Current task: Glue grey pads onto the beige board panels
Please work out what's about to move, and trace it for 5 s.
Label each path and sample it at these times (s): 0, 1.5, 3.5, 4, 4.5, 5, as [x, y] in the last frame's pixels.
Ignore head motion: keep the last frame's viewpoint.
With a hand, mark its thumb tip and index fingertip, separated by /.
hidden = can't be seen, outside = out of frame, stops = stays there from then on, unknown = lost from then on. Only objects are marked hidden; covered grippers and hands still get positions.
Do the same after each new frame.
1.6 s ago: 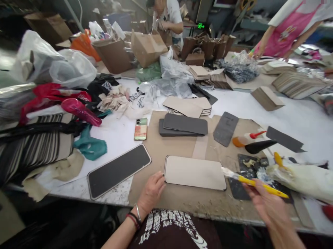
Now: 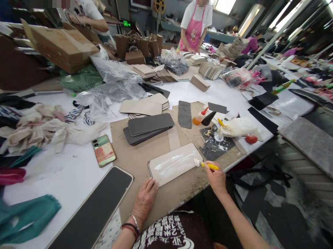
yellow-handled glue brush: [207, 165] [177, 177] hidden hidden [170, 161] [208, 175]
grey pad: [151, 124] [151, 124] hidden hidden [145, 153] [156, 170]
right hand: [205, 164]/[204, 165] [177, 176]/[174, 177] unknown

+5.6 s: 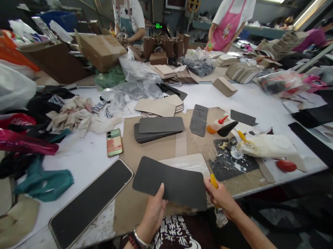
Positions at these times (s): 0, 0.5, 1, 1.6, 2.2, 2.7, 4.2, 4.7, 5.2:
yellow-handled glue brush: [217, 196] [213, 178] [206, 160] [207, 160] [210, 159] [209, 163] [207, 162] [223, 160] [212, 159]
beige board panel: [185, 165] [185, 165] [185, 165] [185, 165] [185, 165] [182, 169] [179, 168] [174, 169] [146, 183]
grey pad: [171, 183] [180, 181] [182, 171] [181, 171] [183, 171] [179, 171] [180, 173] [188, 171] [199, 169]
left hand: [164, 184]/[161, 177] [156, 178]/[155, 177] [157, 176]/[155, 184] [158, 173]/[155, 183] [155, 176]/[153, 182] [151, 180]/[152, 179] [151, 179]/[151, 179] [156, 173]/[158, 170] [159, 173]/[159, 172]
right hand: [203, 180]/[205, 186] [207, 174]/[208, 178] [202, 160]/[205, 162] [202, 160]/[204, 162] [204, 160]/[207, 162] [206, 163]/[207, 165] [201, 164]/[203, 165] [213, 161]/[217, 163] unknown

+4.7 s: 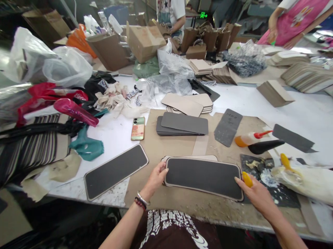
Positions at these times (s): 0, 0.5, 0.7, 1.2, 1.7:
yellow-handled glue brush: [249, 181] [235, 175] [229, 172] [211, 171] [211, 171]
beige board panel: [203, 178] [217, 181] [182, 171] [174, 172] [174, 173]
grey pad: [203, 178] [218, 181] [183, 170] [175, 171] [175, 172]
left hand: [170, 169]/[172, 166] [173, 170]/[173, 168] [155, 167]/[154, 168] [152, 170]/[153, 168] [150, 169]/[151, 168]

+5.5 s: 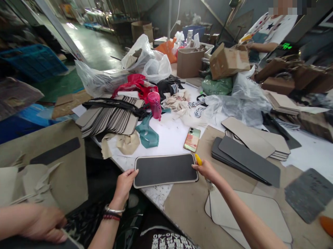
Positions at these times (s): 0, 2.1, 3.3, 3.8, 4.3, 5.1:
yellow-handled glue brush: [203, 169] [199, 160] outside outside outside [283, 247]
right hand: [193, 166]/[195, 168] [195, 161]/[198, 160] outside outside outside [280, 241]/[270, 235]

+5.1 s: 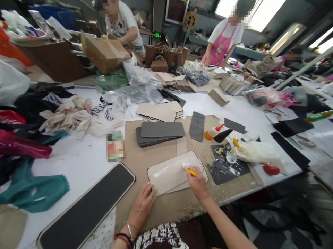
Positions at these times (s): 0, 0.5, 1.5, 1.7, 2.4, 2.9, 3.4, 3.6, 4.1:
yellow-handled glue brush: [191, 172] [207, 175] [171, 184] [172, 185] [202, 158] [198, 172] [168, 134] [168, 133] [168, 130]
left hand: [154, 196]/[157, 191] [153, 197]/[155, 191] [152, 198]/[154, 190] [151, 198]/[154, 191] [151, 198]/[154, 191] [150, 196]/[155, 189] [148, 193]/[151, 183] [146, 192]/[148, 182] [163, 147]/[167, 142]
right hand: [188, 170]/[186, 170] [204, 174]/[204, 174] [170, 182]/[169, 184] [172, 184]/[170, 185] [201, 155]/[200, 157] [195, 171]/[196, 172] [164, 136]/[163, 135] [165, 135]/[166, 136] [165, 131]/[165, 133]

